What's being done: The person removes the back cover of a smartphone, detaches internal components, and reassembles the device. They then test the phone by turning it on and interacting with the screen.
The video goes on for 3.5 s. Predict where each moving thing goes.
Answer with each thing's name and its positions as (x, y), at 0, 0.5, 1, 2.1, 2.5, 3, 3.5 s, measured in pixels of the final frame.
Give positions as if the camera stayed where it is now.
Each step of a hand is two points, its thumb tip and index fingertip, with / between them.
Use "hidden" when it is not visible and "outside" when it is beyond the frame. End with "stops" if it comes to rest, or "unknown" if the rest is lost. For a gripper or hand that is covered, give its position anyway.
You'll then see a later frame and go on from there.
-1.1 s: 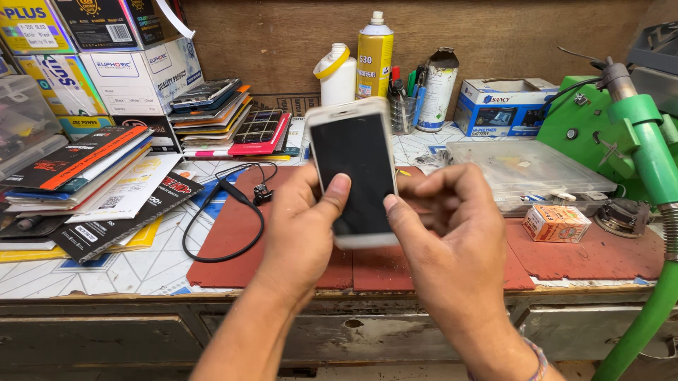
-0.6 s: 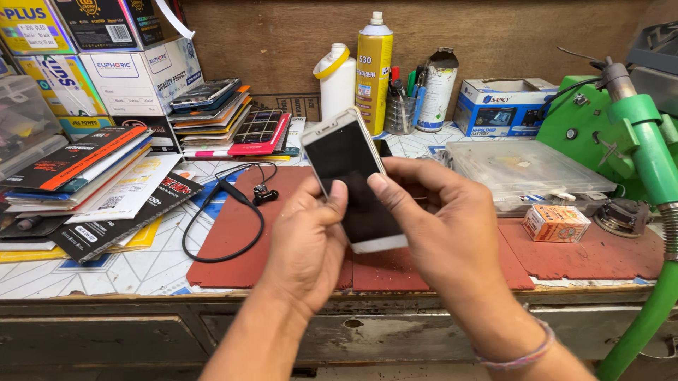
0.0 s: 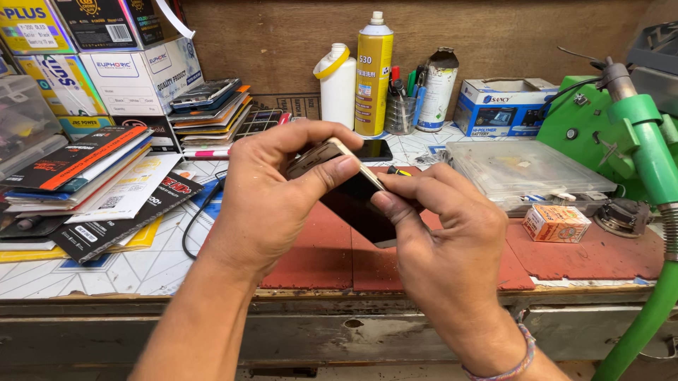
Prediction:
gold smartphone with black screen: (353, 194) (363, 198) (377, 168) (391, 174) (396, 168) (415, 154) (411, 159)
left hand: (351, 168)/(353, 150) (370, 192)/(360, 179) (363, 145)/(348, 130) (390, 155)/(387, 144) (392, 144)/(392, 131) (407, 139)/(373, 98) (397, 142)/(364, 117)
right hand: (383, 194)/(386, 176) (382, 195)/(383, 176) (407, 165)/(408, 147) (422, 154)/(414, 141) (419, 153)/(416, 134) (439, 144)/(443, 125) (435, 150)/(439, 128)

